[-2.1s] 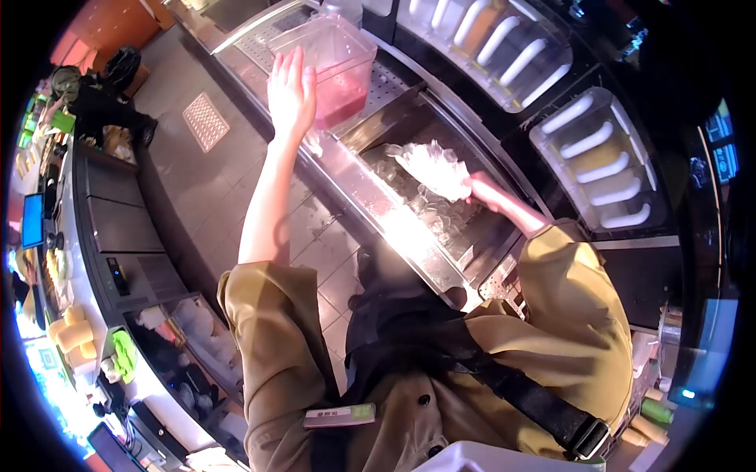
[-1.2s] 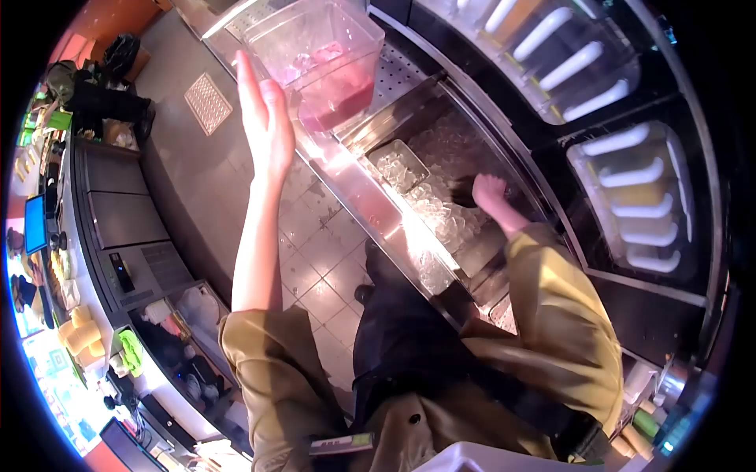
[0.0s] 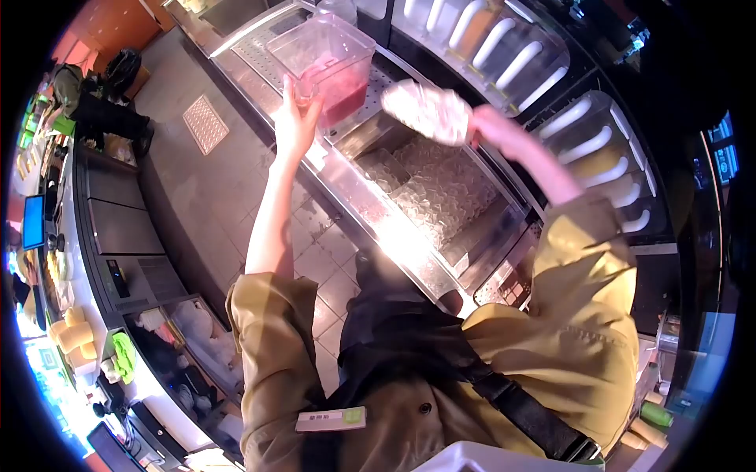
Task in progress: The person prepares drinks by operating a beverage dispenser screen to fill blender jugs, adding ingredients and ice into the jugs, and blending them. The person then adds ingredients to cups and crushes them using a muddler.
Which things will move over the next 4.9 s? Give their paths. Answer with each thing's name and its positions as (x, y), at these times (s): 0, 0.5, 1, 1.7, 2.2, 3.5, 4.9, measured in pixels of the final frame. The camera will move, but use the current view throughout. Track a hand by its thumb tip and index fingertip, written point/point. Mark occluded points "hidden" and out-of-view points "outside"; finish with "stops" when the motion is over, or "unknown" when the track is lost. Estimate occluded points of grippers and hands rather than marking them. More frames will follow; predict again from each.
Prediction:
clear blender jug with pink drink: (325, 71) (324, 64) (320, 67) (315, 62) (310, 57) (308, 51) (137, 50)
metal ice scoop: (428, 112) (393, 25) (418, 214) (431, 111) (409, 37) (387, 30) hidden
left hand: (323, 99)/(285, 78) (324, 92)/(285, 79) (310, 90)/(277, 89) (311, 88)/(279, 80) (308, 94)/(289, 95) (304, 99)/(293, 104) (122, 70)/(119, 72)
right hand: (466, 126)/(463, 134) (446, 26)/(459, 33) (435, 229)/(436, 231) (470, 116)/(467, 123) (450, 28)/(461, 34) (428, 17)/(436, 26) (240, 42)/(247, 38)

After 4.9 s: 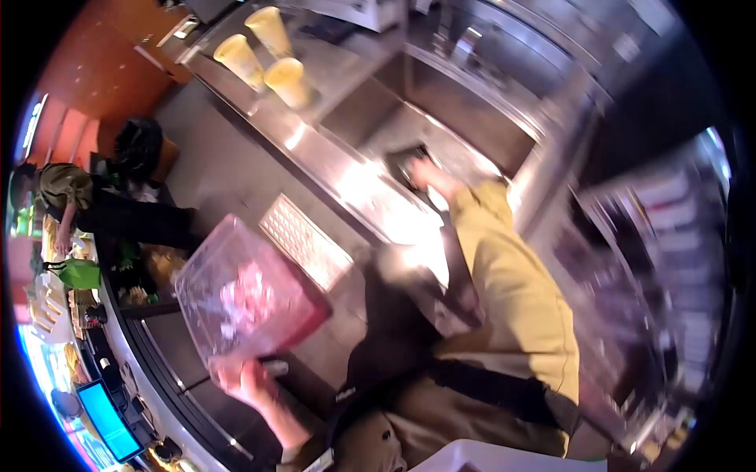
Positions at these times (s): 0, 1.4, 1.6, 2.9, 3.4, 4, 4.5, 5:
clear blender jug with pink drink: (248, 295) (203, 42) (208, 43) outside outside outside outside hidden
black square jug lid: (408, 165) (201, 28) (203, 28) outside hidden hidden hidden hidden
left hand: (243, 359)/(230, 358) (202, 62)/(198, 61) (198, 64)/(201, 61) unknown
right hand: (412, 181)/(416, 169) (194, 32)/(210, 17) (199, 33)/(211, 16) outside unknown

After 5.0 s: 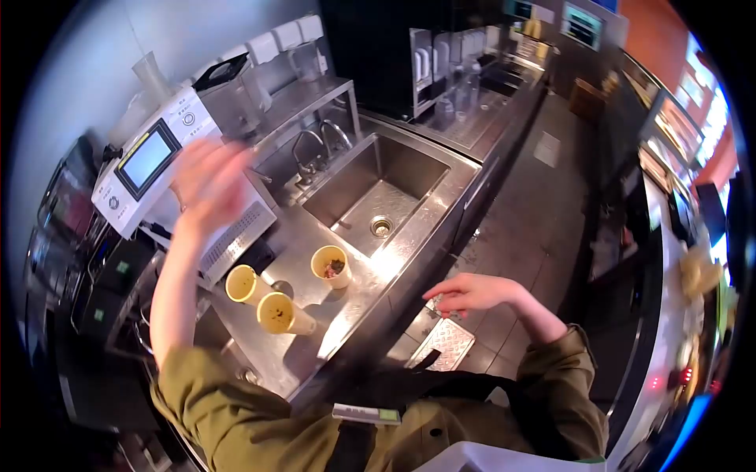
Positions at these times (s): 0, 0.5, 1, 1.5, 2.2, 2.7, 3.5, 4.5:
clear blender jug: (234, 104) (237, 94) (402, 79) (543, 82) (526, 50) (513, 46) stops
black square jug lid: (221, 71) (222, 70) (372, 46) (500, 105) (490, 108) stops
left hand: (225, 167)/(228, 154) (244, 88)/(235, 98) (389, 69)/(369, 63) (535, 73)/(529, 70) (525, 50)/(524, 51) (519, 51)/(515, 50) (517, 57)/(513, 56) (473, 86)/(464, 82)
right hand: (438, 304)/(425, 295) (540, 173)/(537, 170) (458, 72)/(451, 43) (508, 115)/(508, 114) (546, 50)/(545, 48) (534, 14)/(535, 10) (539, 63)/(537, 61) (473, 56)/(463, 57)

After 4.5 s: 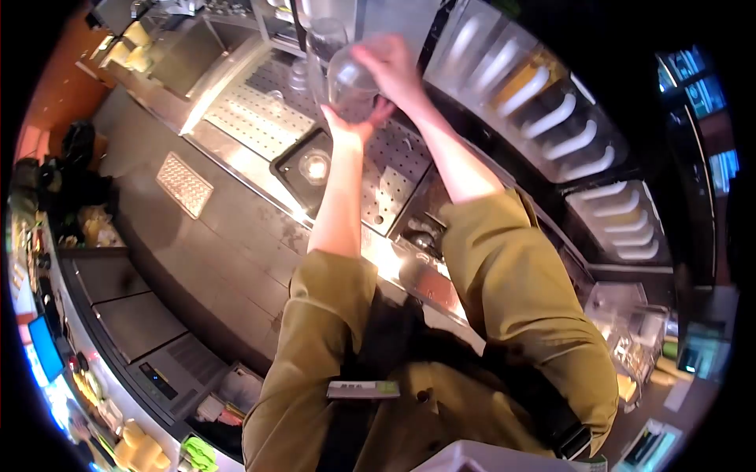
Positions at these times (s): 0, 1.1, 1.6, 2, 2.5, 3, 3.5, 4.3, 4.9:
metal ice scoop: (423, 240) (477, 209) (453, 205) (547, 246) (531, 264) (488, 228) (542, 278) (624, 375) (648, 398)
clear plastic shaker cup: (353, 88) (333, 263) (373, 238) (436, 221) (383, 221) (350, 315) (369, 366) (432, 376) (416, 396)
clear domed shaker lid: (358, 65) (385, 164) stops
left hand: (328, 101)/(361, 91) (361, 298)/(300, 263) (358, 269)/(355, 224) (405, 241)/(436, 199) (393, 264)/(353, 209) (389, 338)/(319, 318) (398, 367)/(337, 372) (442, 389)/(404, 374) (440, 402)/(392, 389)
right hand: (367, 50)/(380, 42) (488, 227)/(490, 222) (459, 215)/(457, 219) (525, 239)/(522, 245) (496, 244)/(501, 243) (479, 235)/(482, 236) (460, 226)/(458, 230) (612, 364)/(606, 364) (648, 368)/(647, 367)

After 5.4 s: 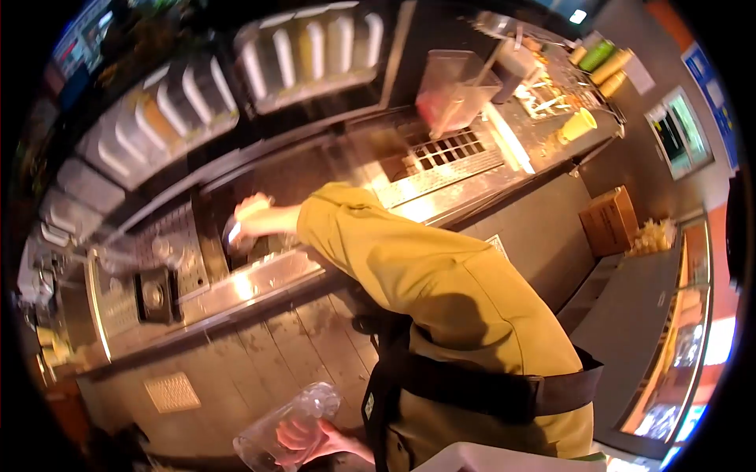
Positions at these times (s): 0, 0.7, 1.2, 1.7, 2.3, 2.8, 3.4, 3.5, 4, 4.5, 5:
metal ice scoop: (237, 234) (301, 238) (344, 134) (504, 76) (502, 72) (465, 80) (257, 239) (271, 224) hidden hidden hidden
clear blender jug: (455, 91) (455, 91) (455, 91) (455, 91) (455, 91) (455, 91) (455, 91) (455, 91) (455, 91) (455, 91) (399, 112)
clear plastic shaker cup: (286, 430) (264, 399) (292, 328) (507, 181) (518, 178) (459, 267) (420, 349) (428, 307) (552, 127) (568, 111) (568, 111)
left hand: (328, 408)/(279, 440) (310, 388)/(274, 432) (321, 331)/(250, 351) (504, 217)/(466, 180) (511, 205)/(475, 197) (449, 274)/(402, 318) (449, 322)/(402, 383) (453, 297)/(396, 343) (544, 161)/(519, 126) (555, 128)/(535, 107) (414, 128)/(410, 124)
right hand: (250, 229)/(253, 218) (313, 226)/(315, 226) (375, 137)/(370, 144) (527, 79)/(527, 89) (526, 72)/(524, 72) (493, 74)/(487, 77) (257, 219)/(259, 227) (270, 207)/(274, 218) (597, 102)/(593, 103) (550, 107)/(550, 104) (568, 103)/(568, 102)

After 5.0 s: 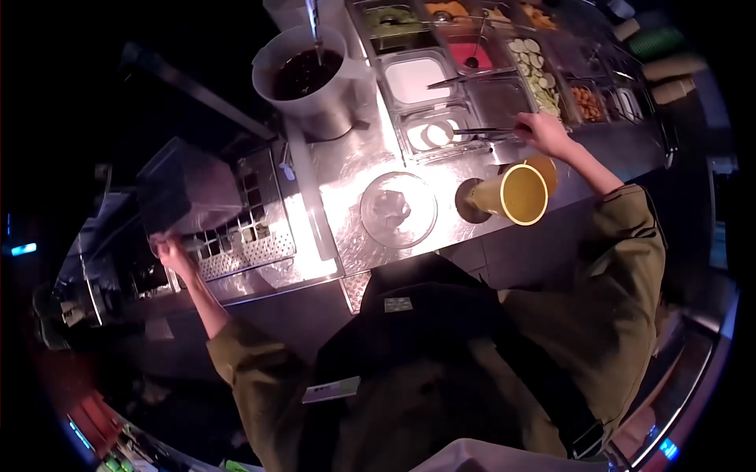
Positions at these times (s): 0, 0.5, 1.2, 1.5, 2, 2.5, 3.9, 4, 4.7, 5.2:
clear blender jug: (189, 191) (238, 223) (270, 200) (255, 204) (236, 239) (197, 337) (96, 350) (94, 343) (85, 325) hidden
long-handled metal ladle: (472, 132) (477, 129) (307, 178) (304, 176) (481, 79) (479, 125) hidden hidden hidden hidden
left hand: (170, 239)/(170, 233) (223, 278)/(222, 287) (236, 255)/(233, 262) (229, 264)/(226, 272) (222, 298)/(232, 316) (217, 379)/(217, 385) (102, 368)/(102, 369) (96, 360)/(96, 362) (82, 336)/(82, 338) (83, 334)/(83, 337)
right hand: (522, 132)/(524, 128) (524, 138)/(524, 141) (398, 120)/(384, 110) (374, 137)/(371, 135) (552, 87)/(553, 95) (503, 116)/(501, 111) (80, 347)/(77, 339) (78, 349)/(76, 341) (71, 346)/(66, 334) (62, 328)/(60, 317)

